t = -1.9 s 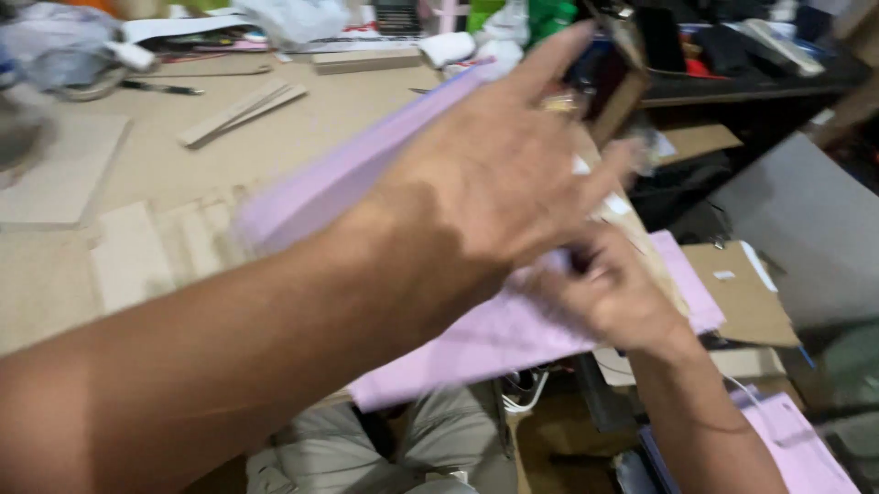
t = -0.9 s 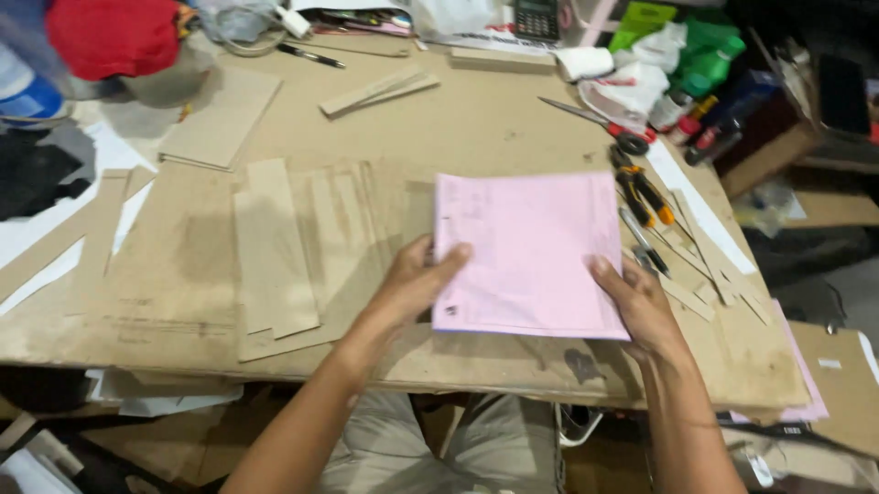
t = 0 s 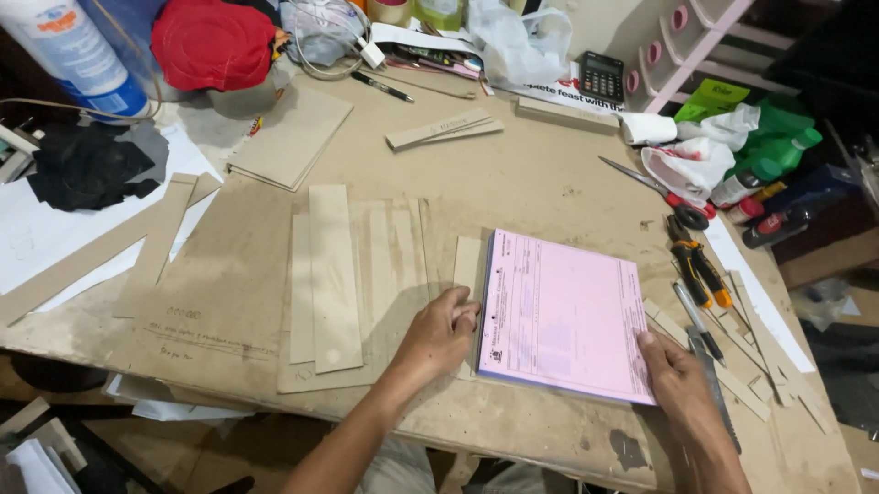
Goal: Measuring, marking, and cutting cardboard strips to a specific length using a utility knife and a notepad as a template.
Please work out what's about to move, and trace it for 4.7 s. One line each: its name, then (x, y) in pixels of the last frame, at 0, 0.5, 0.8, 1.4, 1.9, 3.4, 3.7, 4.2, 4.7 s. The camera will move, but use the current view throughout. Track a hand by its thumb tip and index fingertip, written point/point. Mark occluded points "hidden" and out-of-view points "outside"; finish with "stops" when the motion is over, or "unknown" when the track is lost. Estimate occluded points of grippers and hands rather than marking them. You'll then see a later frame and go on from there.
left hand: (472, 316)/(465, 289) (470, 314)/(466, 289) (465, 313)/(463, 289) (466, 317)/(467, 294) (468, 317)/(469, 293) (469, 318)/(475, 295) (487, 335)/(489, 292) (489, 346)/(490, 305) (500, 342)/(500, 302)
right hand: (641, 337)/(629, 334) (636, 335)/(625, 332) (638, 338)/(631, 329) (638, 340)/(632, 334) (641, 342)/(637, 336) (640, 346)/(638, 335) (638, 339)/(635, 334) (689, 349)/(667, 346) (756, 392)/(755, 372)

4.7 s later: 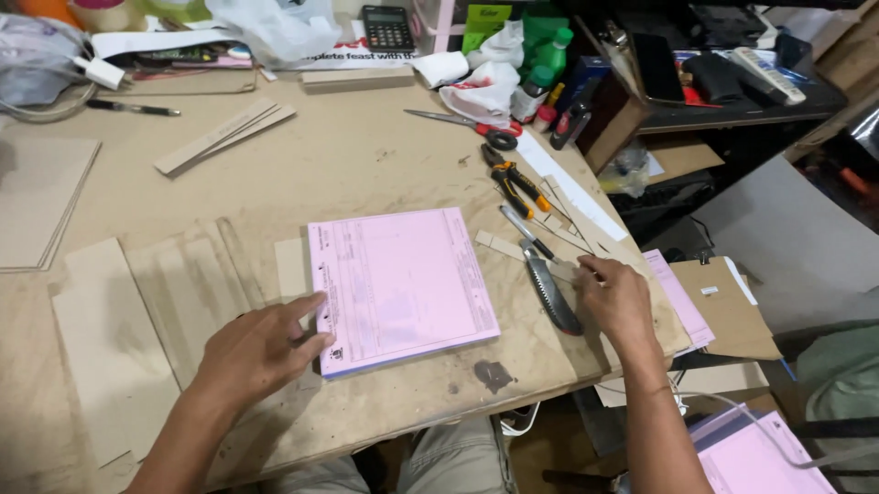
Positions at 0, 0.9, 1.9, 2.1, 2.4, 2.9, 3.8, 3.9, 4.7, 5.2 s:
narrow cardboard strip: (536, 258) (447, 330) (358, 298) (352, 317) (288, 334) (156, 291) (295, 250) (301, 254) (306, 260) (306, 258)
left hand: (326, 337)/(324, 296) (376, 327)/(393, 320) (380, 350)/(389, 362) (385, 368)/(384, 375) (357, 368)/(366, 346) (245, 308)/(256, 305) (311, 306)/(314, 274) stops
right hand: (585, 274)/(581, 258) (500, 371)/(485, 348) (404, 382)/(388, 379) (405, 387)/(395, 382) (387, 398)/(384, 374) (539, 299)/(542, 274) (539, 300)/(541, 279) (539, 299)/(540, 279) (538, 300)/(538, 279) (543, 245)/(539, 231)

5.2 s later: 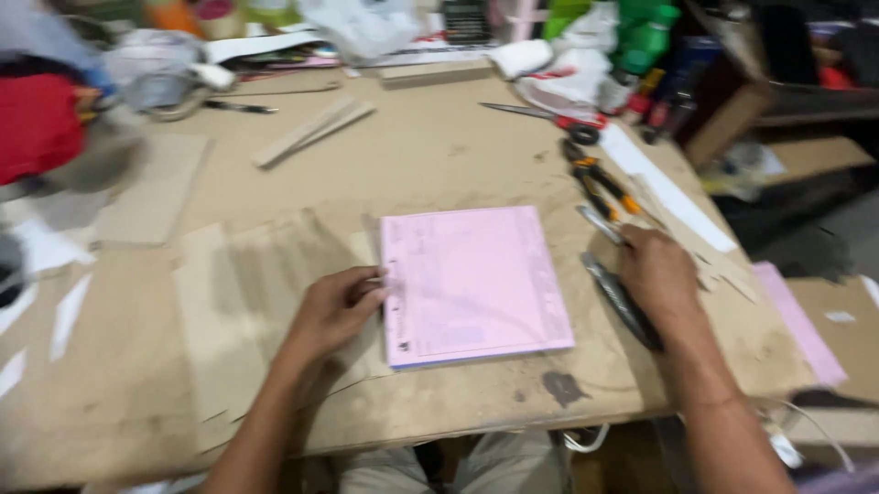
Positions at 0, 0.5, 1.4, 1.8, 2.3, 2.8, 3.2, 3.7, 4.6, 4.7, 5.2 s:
gray marker pen with black tip: (604, 228) (535, 298) (404, 277) (402, 276) stops
right hand: (623, 249)/(619, 234) (531, 317)/(498, 275) (418, 285)/(406, 281) stops

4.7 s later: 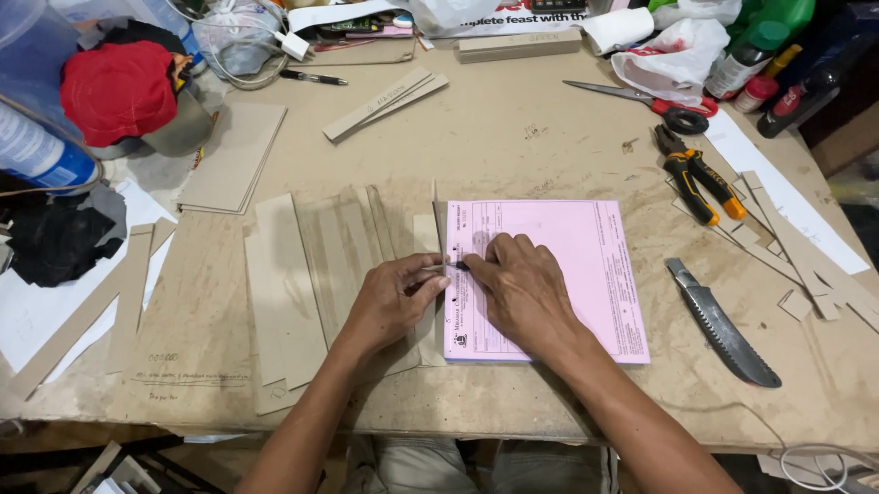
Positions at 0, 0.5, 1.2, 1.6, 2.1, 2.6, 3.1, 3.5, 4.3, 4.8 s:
narrow cardboard strip: (438, 225) (441, 225) (350, 229) (524, 293) (515, 330) (522, 336) (521, 332) (521, 331) (521, 332) (532, 341)
gray marker pen with black tip: (466, 266) (464, 264) (737, 262) (683, 361) (651, 395) (528, 419) (518, 413) (517, 411) (519, 409) (623, 419)
left hand: (446, 279)/(448, 256) (446, 279)/(449, 256) (411, 298)/(425, 277) (451, 336)/(476, 320) (458, 392)/(457, 344) (444, 368)/(452, 350) (443, 365)/(451, 346) (443, 364)/(450, 347) (444, 365)/(451, 347) (439, 368)/(446, 354)
right hand: (481, 279)/(468, 272) (482, 276)/(468, 269) (741, 274)/(731, 257) (686, 325)/(665, 301) (612, 387)/(603, 346) (484, 392)/(482, 378) (477, 383)/(473, 367) (474, 382)/(470, 366) (476, 379)/(471, 365) (589, 372)/(592, 350)

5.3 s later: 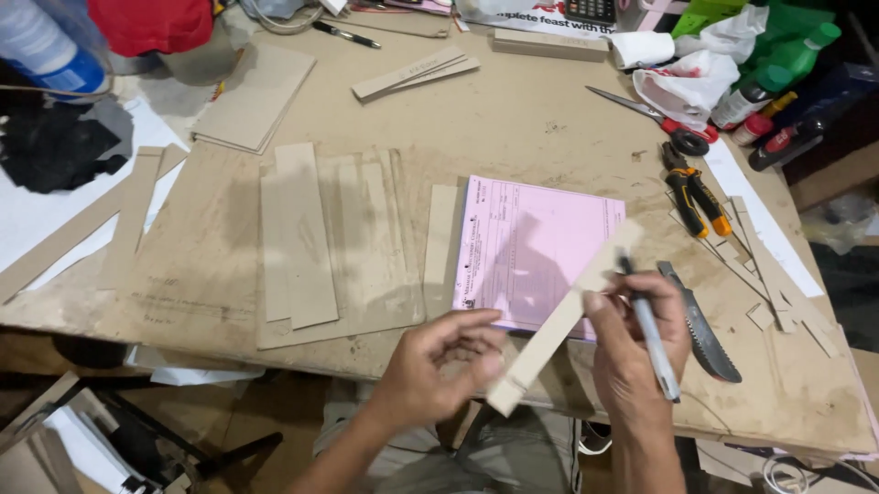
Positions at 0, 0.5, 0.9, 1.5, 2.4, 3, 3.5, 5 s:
narrow cardboard strip: (566, 318) (457, 236) (404, 177) (466, 195) (459, 181) (462, 183) (466, 184) (460, 209)
gray marker pen with black tip: (650, 329) (634, 334) (666, 334) (641, 287) (636, 292) (522, 249) (490, 230) hidden
left hand: (497, 361)/(502, 316) (446, 297)/(449, 287) (431, 208)/(427, 218) (470, 240)/(474, 222) (470, 239)/(470, 223) (474, 242)/(476, 222) (464, 238)/(466, 218) (463, 276)/(484, 266)
right hand: (594, 304)/(624, 283) (599, 303)/(603, 281) (683, 307)/(669, 296) (634, 290)/(639, 274) (629, 294)/(627, 272) (525, 265)/(511, 252) (501, 243)/(488, 237) (683, 275)/(699, 247)

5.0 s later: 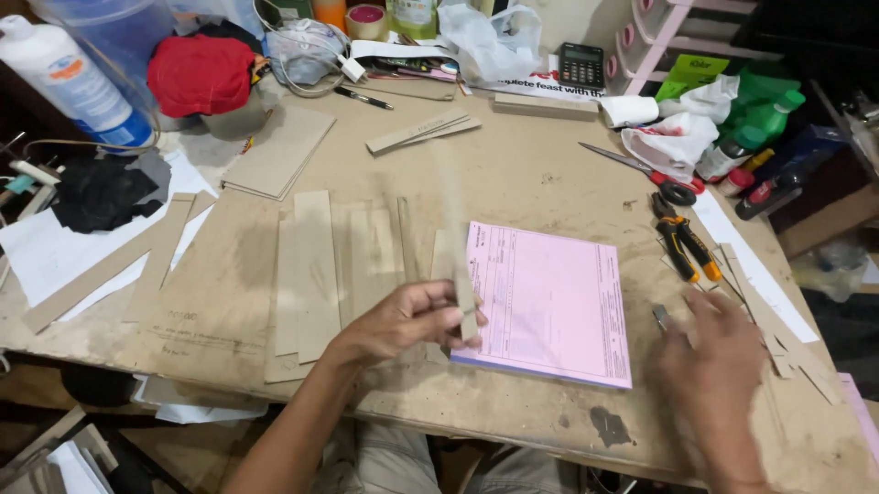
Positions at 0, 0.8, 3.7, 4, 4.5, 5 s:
narrow cardboard strip: (459, 254) (608, 341) hidden (571, 394) (566, 349) (619, 343)
left hand: (461, 316)/(481, 307) (470, 295)/(441, 279) outside/(431, 460) (332, 367)/(316, 326) (353, 334)/(278, 289) (360, 336)/(263, 277)
right hand: (674, 319)/(686, 292) (604, 356)/(608, 346) unknown

